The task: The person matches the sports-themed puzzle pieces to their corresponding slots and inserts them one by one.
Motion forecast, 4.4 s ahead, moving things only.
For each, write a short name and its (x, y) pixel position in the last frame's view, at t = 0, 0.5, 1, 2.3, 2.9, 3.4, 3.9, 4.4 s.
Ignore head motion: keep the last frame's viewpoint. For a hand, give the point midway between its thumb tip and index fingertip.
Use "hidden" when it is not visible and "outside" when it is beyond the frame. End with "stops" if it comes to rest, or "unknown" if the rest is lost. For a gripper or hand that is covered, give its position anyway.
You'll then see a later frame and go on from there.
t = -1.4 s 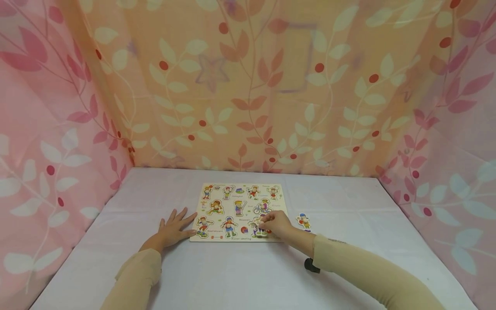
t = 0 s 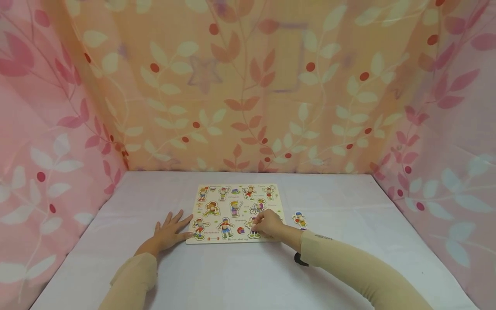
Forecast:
right hand: (252, 230) (251, 230) (259, 223) (298, 215) (300, 222) (300, 223) (300, 221) (293, 221)

